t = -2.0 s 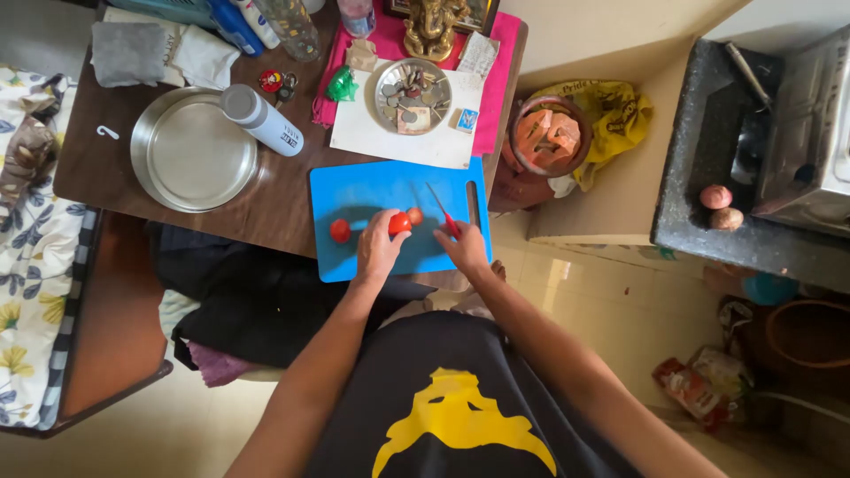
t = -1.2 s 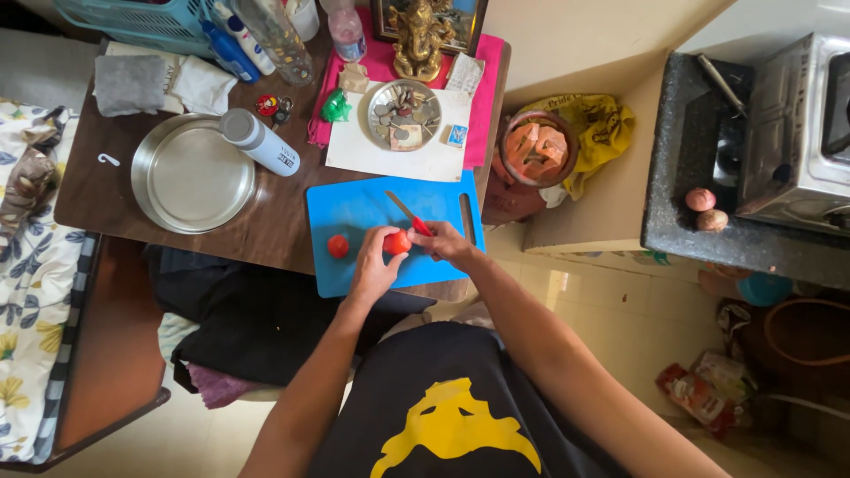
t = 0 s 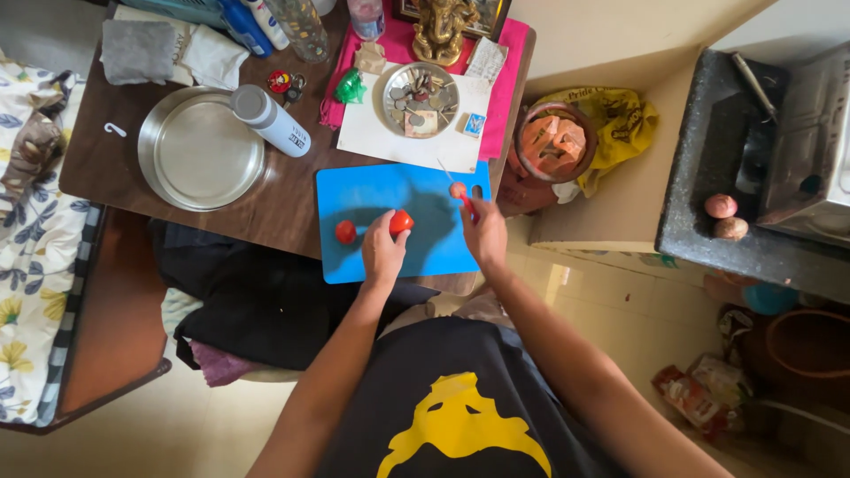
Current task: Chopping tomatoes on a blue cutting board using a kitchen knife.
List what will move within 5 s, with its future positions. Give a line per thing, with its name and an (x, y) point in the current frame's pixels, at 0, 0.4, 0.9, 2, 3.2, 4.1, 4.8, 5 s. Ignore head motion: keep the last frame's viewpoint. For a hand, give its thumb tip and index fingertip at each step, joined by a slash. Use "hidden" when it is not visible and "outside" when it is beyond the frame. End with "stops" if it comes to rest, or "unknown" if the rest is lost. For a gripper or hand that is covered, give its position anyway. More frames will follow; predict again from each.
red-handled kitchen knife: (457, 187) (422, 231) stops
right hand: (463, 208)/(467, 204) (433, 249)/(432, 236) (434, 249)/(429, 237) (433, 246)/(429, 239) (430, 247)/(429, 243) stops

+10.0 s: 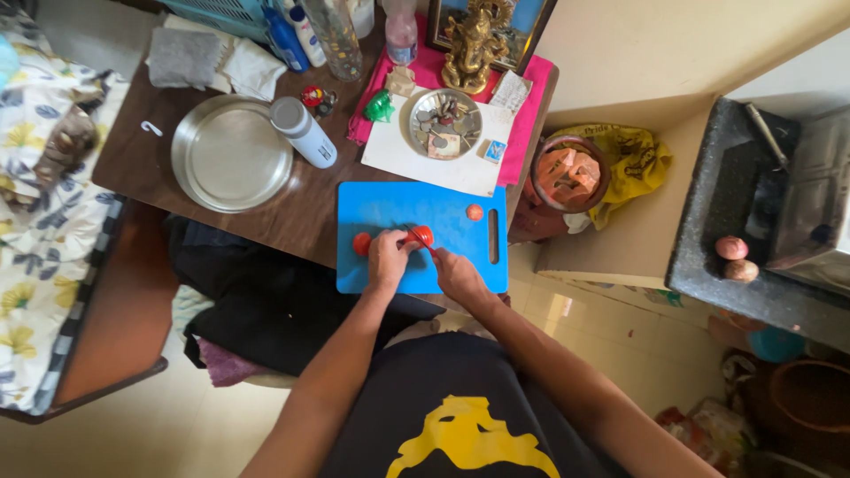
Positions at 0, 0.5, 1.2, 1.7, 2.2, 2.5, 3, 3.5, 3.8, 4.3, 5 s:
red-handled kitchen knife: (426, 246) (428, 252) (431, 253) (428, 248) (433, 259) (460, 266) (454, 244) (448, 243) (442, 240) (450, 251) (445, 240)
left hand: (418, 242)/(407, 234) (416, 241)/(404, 233) (414, 241)/(405, 235) (415, 241)/(405, 236) (413, 241)/(402, 234) (424, 247)/(405, 249) (432, 240)/(426, 220) (432, 236)/(424, 224) (430, 237)/(424, 224) (432, 236)/(424, 223) (432, 236)/(424, 230)
right hand: (434, 259)/(438, 259) (437, 266)/(440, 265) (441, 268)/(443, 266) (437, 262)/(440, 261) (442, 278)/(448, 275) (472, 291)/(474, 289) (462, 263)/(458, 251) (457, 259)/(453, 249) (452, 254)/(447, 246) (461, 269)/(457, 259) (454, 255)/(450, 248)

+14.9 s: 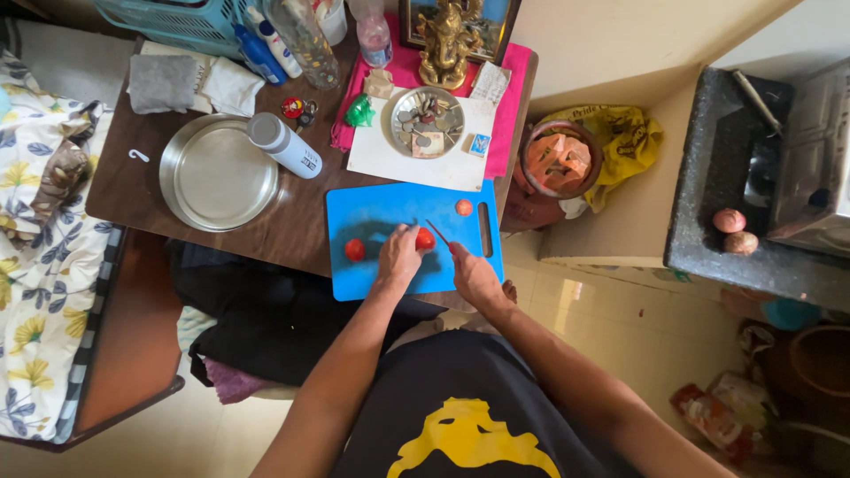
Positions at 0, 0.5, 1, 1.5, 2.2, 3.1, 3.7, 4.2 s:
red-handled kitchen knife: (445, 240) (445, 248) (440, 247) (444, 259) (447, 252) (446, 263) (450, 251) (438, 245)
right hand: (454, 256)/(452, 247) (456, 263)/(451, 256) (449, 262)/(444, 252) (453, 274)/(449, 263) (457, 267)/(453, 253) (457, 280)/(453, 271) (459, 269)/(459, 255) (447, 260)/(444, 252)

